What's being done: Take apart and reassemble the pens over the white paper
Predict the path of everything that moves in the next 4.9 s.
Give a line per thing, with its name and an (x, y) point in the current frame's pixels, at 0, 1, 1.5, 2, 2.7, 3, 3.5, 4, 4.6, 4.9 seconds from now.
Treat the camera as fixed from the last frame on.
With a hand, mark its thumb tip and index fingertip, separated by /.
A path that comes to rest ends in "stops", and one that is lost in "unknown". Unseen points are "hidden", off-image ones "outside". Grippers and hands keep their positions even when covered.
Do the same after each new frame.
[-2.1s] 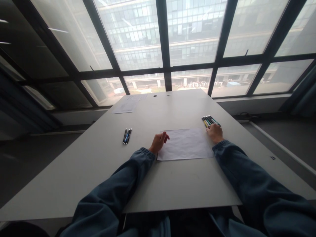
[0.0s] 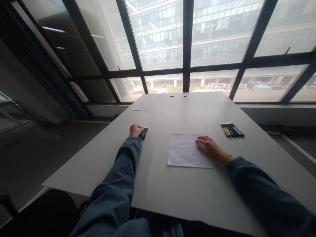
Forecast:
black pen barrel: (140, 132) (192, 132) (195, 132) (195, 133) (194, 134) (193, 133) (193, 133) stops
left hand: (143, 130)/(141, 129) (184, 128)/(179, 126) (182, 133)/(181, 132) (183, 133)/(183, 132) (182, 134)/(182, 137) (181, 133)/(180, 139) (182, 132)/(183, 138) (184, 134)/(183, 134) stops
right hand: (198, 147)/(195, 142) (199, 139)/(196, 138) (204, 133)/(202, 131) (203, 134)/(202, 134) (202, 133)/(202, 135) (202, 135)/(201, 136) (202, 135)/(201, 135) (204, 134)/(202, 135) (204, 133)/(204, 133) (204, 133)/(205, 134)

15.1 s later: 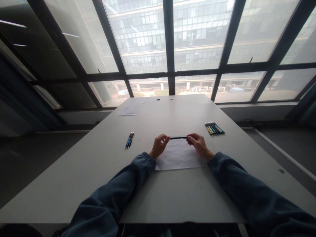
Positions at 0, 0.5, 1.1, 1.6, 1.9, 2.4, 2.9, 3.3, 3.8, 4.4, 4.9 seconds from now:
black pen barrel: (179, 138) (178, 139) (180, 136) (180, 137) (180, 137) (184, 135) (184, 135) (184, 136) (181, 138) (182, 137) (186, 135)
left hand: (169, 137)/(168, 142) (168, 137)/(165, 146) (171, 138)/(170, 134) (170, 138)/(170, 140) (169, 137)/(169, 142) (168, 137)/(169, 136) (166, 142)/(170, 144) (165, 139)/(171, 136) stops
right hand: (189, 137)/(188, 137) (188, 138)/(187, 137) (189, 136)/(189, 136) (189, 136)/(188, 136) (189, 136)/(189, 136) (193, 134)/(193, 134) (193, 135)/(193, 134) (192, 135)/(192, 134) (190, 136)/(189, 136) (190, 136)/(190, 136) (195, 134)/(194, 134)

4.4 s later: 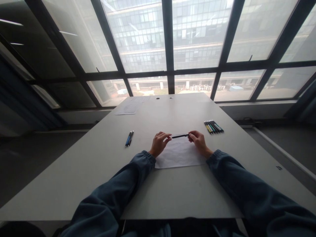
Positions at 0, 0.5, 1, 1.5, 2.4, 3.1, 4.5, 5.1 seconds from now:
black pen barrel: (181, 136) (185, 134) (191, 130) (187, 132) (182, 137) stops
thin ink refill: (172, 137) (174, 135) (171, 133) (171, 132) (171, 132) (174, 133) (180, 141) (181, 143)
left hand: (172, 139)/(172, 136) (169, 136)/(171, 136) (165, 135)/(168, 135) (166, 135)/(168, 135) (167, 134)/(169, 134) (169, 136)/(171, 135) (170, 143)/(170, 143) (169, 137)/(170, 139)
right hand: (189, 134)/(189, 134) (194, 132)/(193, 132) (200, 130)/(199, 130) (195, 131)/(195, 131) (189, 136)/(189, 136) (191, 135)/(189, 132) (190, 139)/(189, 141) (188, 140)/(187, 143)

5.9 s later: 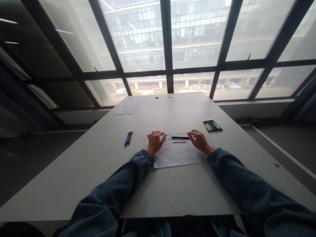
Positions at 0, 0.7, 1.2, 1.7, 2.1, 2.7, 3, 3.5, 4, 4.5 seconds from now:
thin ink refill: (180, 142) (180, 142) (179, 142) (178, 140) (178, 140) (178, 140) (178, 140) (178, 137) stops
left hand: (166, 135)/(165, 135) (168, 139)/(168, 138) (168, 140)/(168, 140) (170, 140)/(170, 141) (171, 140)/(171, 141) (172, 141)/(172, 142) (172, 141)/(173, 141) (169, 138)/(168, 135) (167, 140)/(166, 140) (170, 137)/(170, 136)
right hand: (189, 135)/(186, 136) (186, 139)/(186, 141) (187, 141)/(186, 144) (186, 140)/(186, 142) (185, 139)/(185, 141) (183, 142)/(183, 143) (183, 141)/(183, 143) (185, 139)/(184, 141) stops

